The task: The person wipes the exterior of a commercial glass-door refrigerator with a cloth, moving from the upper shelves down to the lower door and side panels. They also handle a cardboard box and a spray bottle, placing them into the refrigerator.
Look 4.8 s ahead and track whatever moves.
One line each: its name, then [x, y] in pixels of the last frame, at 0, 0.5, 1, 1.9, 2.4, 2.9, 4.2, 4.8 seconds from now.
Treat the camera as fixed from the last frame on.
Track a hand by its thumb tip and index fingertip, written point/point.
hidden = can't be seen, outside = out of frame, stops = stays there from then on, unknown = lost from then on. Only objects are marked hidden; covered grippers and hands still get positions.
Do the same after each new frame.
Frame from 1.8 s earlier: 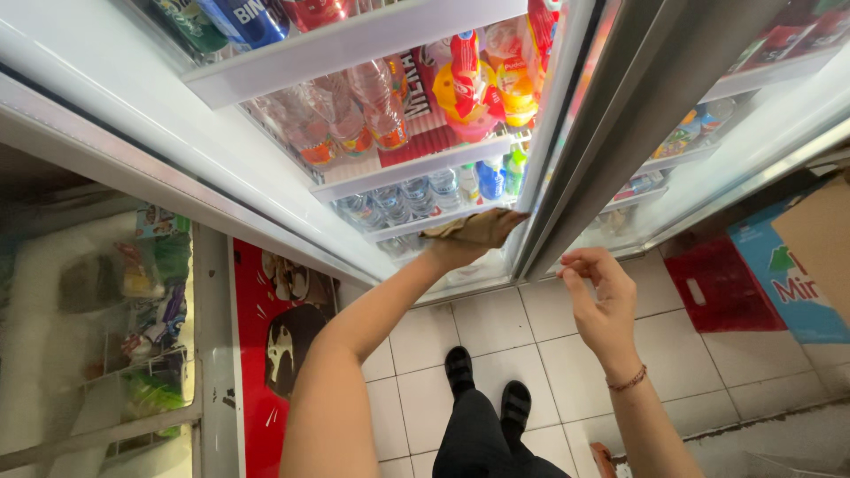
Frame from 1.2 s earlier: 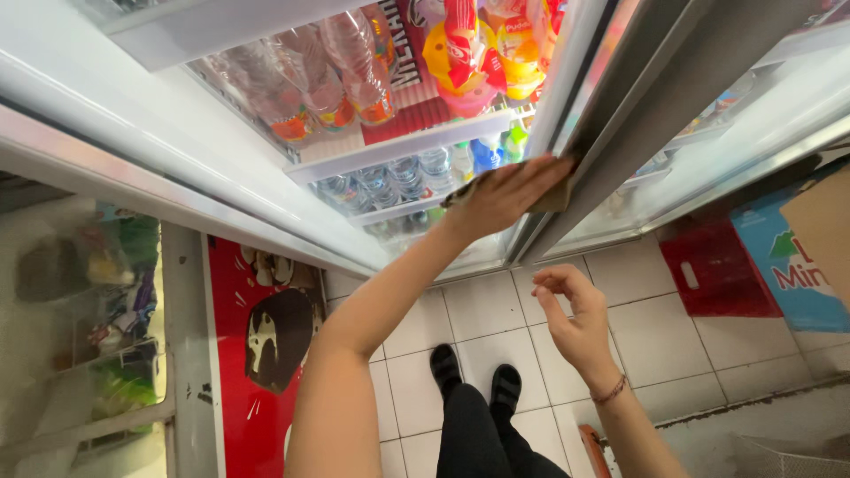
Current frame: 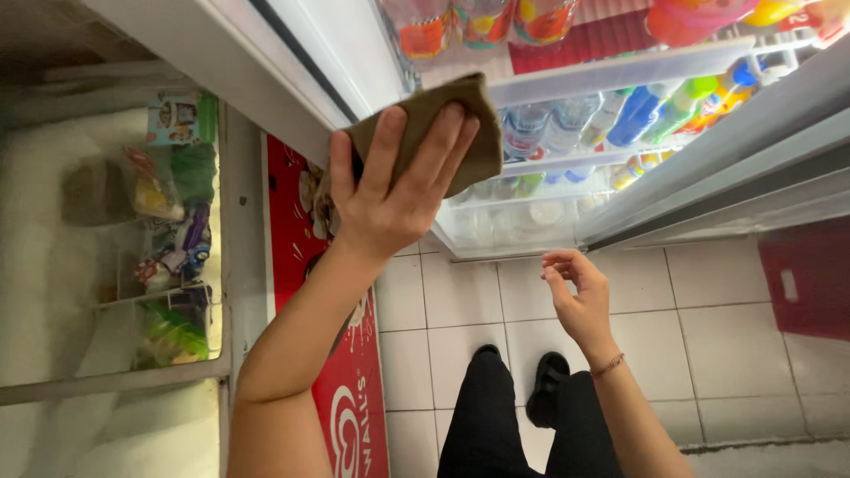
plain olive-brown cloth: [428, 139] [474, 250] [538, 218] [541, 196] [572, 241] [609, 223] [493, 216] [443, 233]
left hand: [441, 166]/[467, 133] [480, 247]/[495, 238] [536, 228]/[550, 220] [546, 209]/[564, 198] [587, 247]/[605, 240] [615, 233]/[634, 223] [493, 230]/[504, 225] [454, 245]/[456, 232]
right hand: [549, 269]/[545, 260] [550, 254]/[551, 248] [574, 243]/[597, 226] [623, 260]/[619, 253] [621, 265]/[622, 258] [602, 272]/[602, 266] [526, 276]/[523, 270] [520, 283]/[517, 277]

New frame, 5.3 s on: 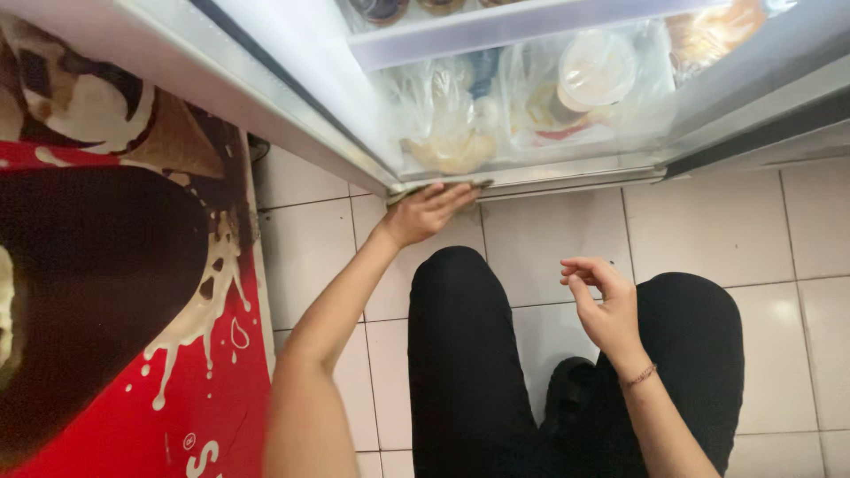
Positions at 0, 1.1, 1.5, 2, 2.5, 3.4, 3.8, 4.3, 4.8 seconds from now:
plain olive-brown cloth: [436, 193] [581, 138] [590, 145] [552, 178] [646, 126] [619, 313] outside hidden hidden
left hand: [454, 199]/[476, 184] [632, 157]/[659, 136] [625, 175]/[642, 161] [608, 198]/[631, 180] [738, 136]/[786, 114] [723, 307]/[741, 294] unknown
right hand: [572, 273]/[565, 262] [634, 224]/[628, 212] [656, 231]/[651, 218] [681, 238]/[675, 225] [672, 238]/[665, 225] [790, 414]/[813, 380] unknown

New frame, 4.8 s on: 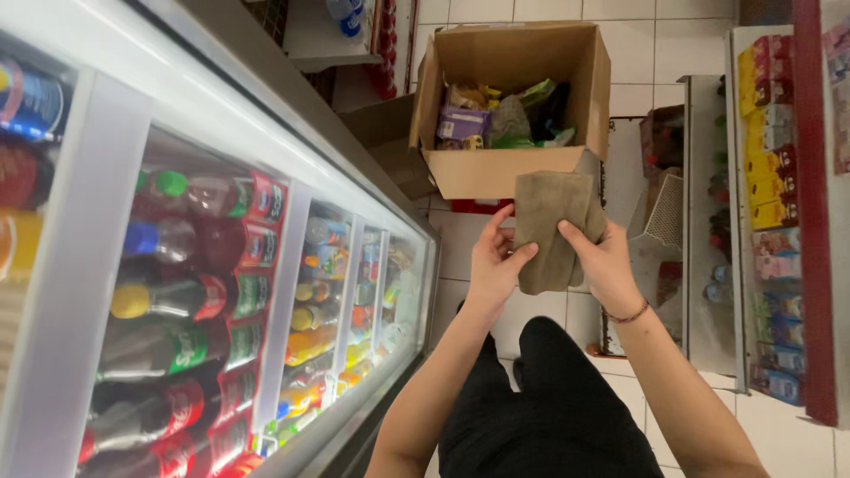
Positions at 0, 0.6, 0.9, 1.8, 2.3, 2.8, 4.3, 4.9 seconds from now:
plain olive-brown cloth: [555, 230] [615, 128] [610, 122] [486, 120] [486, 120] [486, 120] hidden hidden
grey-green checkered cloth: [509, 121] [509, 121] [509, 121] [494, 107] [542, 177] [555, 319] hidden hidden
left hand: [537, 247]/[510, 201] [518, 127]/[510, 112] [515, 129]/[496, 109] [475, 98]/[470, 96] [498, 210]/[471, 179] [517, 330]/[523, 292] unknown
right hand: [565, 223]/[563, 211] [619, 76]/[620, 72] [608, 65]/[608, 64] [520, 91]/[507, 92] [566, 168]/[549, 159] [570, 280]/[543, 300] outside unknown

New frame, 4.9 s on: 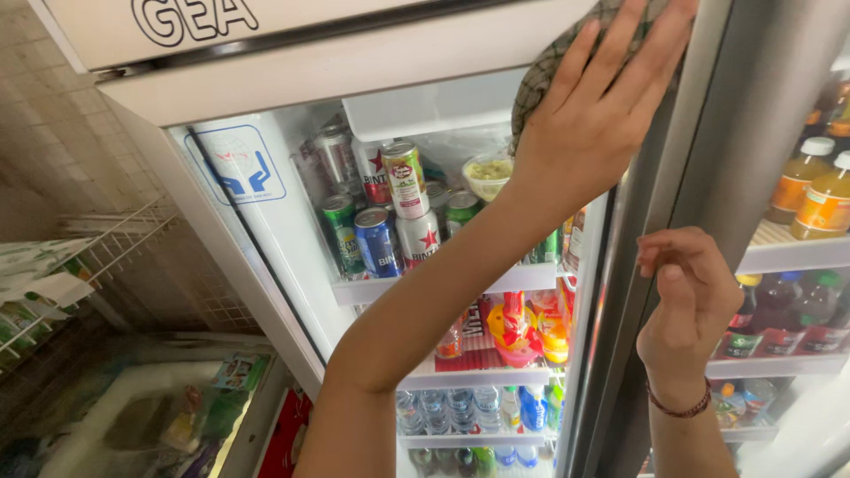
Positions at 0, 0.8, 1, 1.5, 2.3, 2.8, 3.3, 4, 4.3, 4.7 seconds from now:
grey-green checkered cloth: [591, 69] [285, 255] [209, 151] [292, 184] [439, 211] [509, 174] [541, 246] [486, 264] [461, 422] [356, 300]
left hand: [614, 85]/[666, 7] [308, 245]/[325, 221] [251, 212]/[254, 179] [331, 231]/[338, 207] [457, 258]/[471, 228] [517, 226]/[539, 196] [553, 294]/[572, 271] [495, 306]/[515, 287] [466, 439]/[485, 422] [375, 346]/[386, 326]
right hand: [663, 259]/[641, 245] [389, 261]/[397, 221] [348, 282]/[360, 248] [399, 324]/[420, 300] [541, 343]/[544, 331] [603, 378]/[609, 359] [611, 397]/[617, 382] [543, 424]/[542, 407] [497, 445]/[497, 429] outside/[428, 464]

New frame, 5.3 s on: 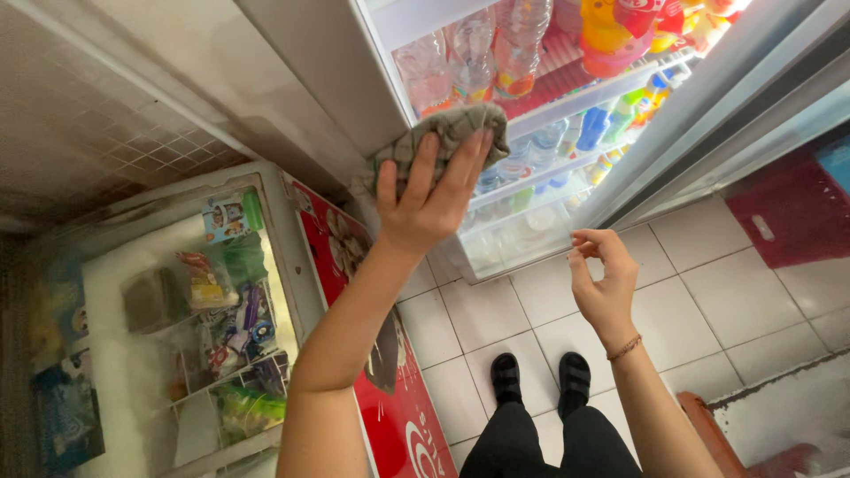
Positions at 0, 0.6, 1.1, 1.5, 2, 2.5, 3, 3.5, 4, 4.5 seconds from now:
grey-green checkered cloth: [438, 149] [493, 124] [506, 159] [557, 199] [598, 211] [610, 207] [528, 208] [454, 228] [484, 266] [491, 275]
left hand: [457, 178]/[474, 157] [523, 162]/[536, 142] [532, 159]/[551, 144] [570, 203]/[588, 194] [613, 220]/[633, 210] [615, 215]/[633, 204] [530, 220]/[546, 212] [465, 236]/[475, 230] [490, 273]/[493, 266] [497, 281]/[505, 275]
right hand: [575, 252]/[576, 236] [597, 217]/[604, 204] [612, 212]/[634, 192] [630, 214]/[646, 194] [649, 228]/[651, 218] [629, 244]/[632, 238] [576, 263]/[577, 258] [540, 270]/[538, 265] [543, 282]/[541, 277] [554, 281]/[552, 276]

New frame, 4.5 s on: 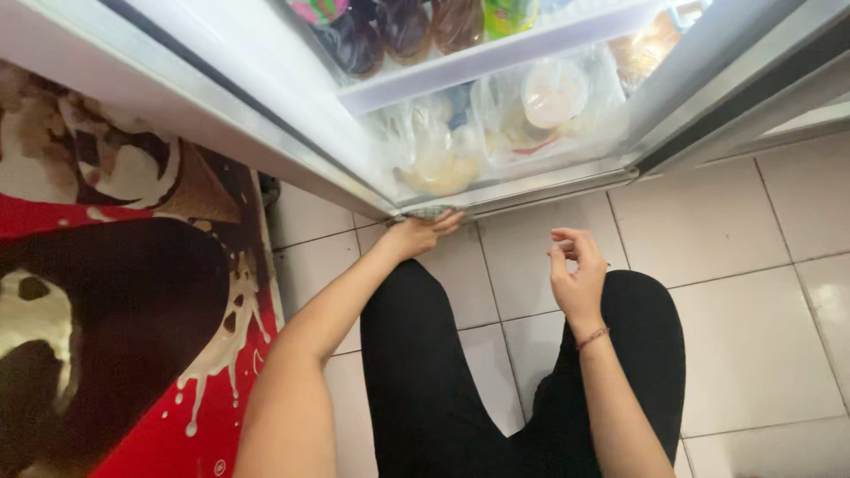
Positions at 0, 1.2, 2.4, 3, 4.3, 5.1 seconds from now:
grey-green checkered cloth: [428, 215] [613, 124] [539, 176] [362, 195] [490, 181] [612, 307]
left hand: [436, 228]/[456, 220] [613, 142]/[651, 112] [543, 199]/[563, 179] [379, 209]/[395, 193] [508, 200]/[534, 183] [608, 301]/[641, 275]
right hand: [556, 245]/[553, 233] [582, 247]/[581, 234] [583, 260]/[580, 248] [507, 258]/[502, 246] [544, 262]/[540, 251] [649, 355]/[689, 325]

